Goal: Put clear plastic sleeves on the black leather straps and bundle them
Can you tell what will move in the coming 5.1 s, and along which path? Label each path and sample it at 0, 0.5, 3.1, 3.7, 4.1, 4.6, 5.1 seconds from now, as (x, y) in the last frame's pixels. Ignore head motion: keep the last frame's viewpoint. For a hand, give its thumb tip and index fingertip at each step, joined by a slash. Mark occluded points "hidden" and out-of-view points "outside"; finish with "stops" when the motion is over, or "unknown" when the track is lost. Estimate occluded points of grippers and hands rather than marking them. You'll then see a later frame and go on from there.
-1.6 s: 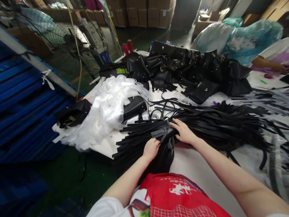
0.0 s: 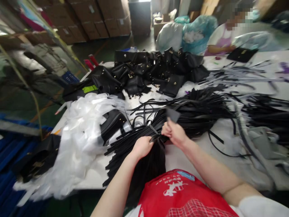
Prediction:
bundle of black leather straps: (174, 124) hidden (165, 135) (176, 120) (185, 126) (183, 129) (183, 129)
purple ribbon tie: (187, 93) (187, 93) (187, 93) (189, 103) (193, 104) (193, 103) (193, 101)
right hand: (169, 118)/(171, 131) (156, 118)/(161, 133) (192, 146)/(191, 142) (194, 104)/(192, 105) (194, 105)/(199, 107) (193, 103)/(195, 105) (194, 96)/(197, 97)

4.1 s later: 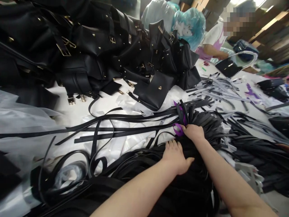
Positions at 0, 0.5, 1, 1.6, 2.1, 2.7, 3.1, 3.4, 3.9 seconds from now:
bundle of black leather straps: (169, 178) (163, 174) (164, 174) (173, 168) (174, 169) (175, 172) (182, 174) (180, 173) (192, 169)
purple ribbon tie: (180, 125) (180, 126) (183, 124) (183, 122) (189, 128) (181, 124) (180, 127) (192, 132) (200, 140)
left hand: (193, 156)/(177, 141) (200, 173)/(183, 153) (200, 175)/(184, 154) (195, 174)/(181, 155) (195, 173)/(180, 153) (192, 170)/(180, 153) (188, 168)/(179, 152) (179, 167)/(177, 154) (176, 155)/(172, 146)
right hand: (181, 126)/(186, 129) (180, 124)/(182, 126) (184, 116)/(187, 117) (178, 122)/(178, 123) (183, 126)/(186, 126) (178, 123)/(181, 123) (171, 123)/(172, 123) (172, 125)/(168, 131) (182, 147)/(176, 143)

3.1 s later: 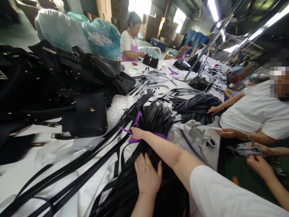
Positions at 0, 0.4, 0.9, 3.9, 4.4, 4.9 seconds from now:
bundle of black leather straps: (144, 181) (146, 178) (153, 164) outside stops
purple ribbon tie: (136, 133) (138, 134) (138, 138) (139, 133) stops
left hand: (156, 162)/(145, 155) (152, 167)/(146, 157) (144, 159)/(139, 154) unknown
right hand: (128, 133)/(131, 132) (121, 140)/(125, 146) (135, 157)/(132, 154) unknown

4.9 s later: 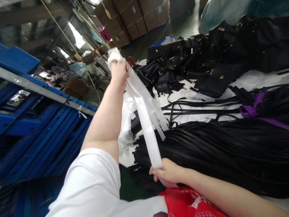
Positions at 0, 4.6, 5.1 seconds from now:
clear plastic sleeve: (150, 136) (153, 154) (156, 145)
clear plastic sleeve: hidden (140, 137) (158, 94)
left hand: (120, 63)/(126, 61) (147, 171)/(150, 168) (149, 169)/(153, 167)
right hand: (153, 172)/(150, 177) (138, 129)/(138, 132) (161, 86)/(159, 91)

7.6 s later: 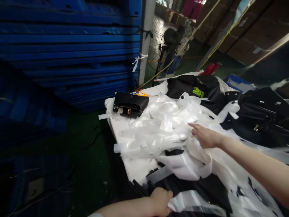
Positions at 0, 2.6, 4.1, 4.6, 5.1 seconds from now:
pile of clear plastic sleeves: (181, 136) hidden (200, 121) (243, 157) (243, 157)
clear plastic sleeve: (192, 202) hidden (151, 191) hidden hidden
bunch of clear plastic sleeves: hidden (188, 100) hidden (237, 139) hidden
left hand: (172, 212)/(170, 201) (191, 82)/(187, 79) unknown

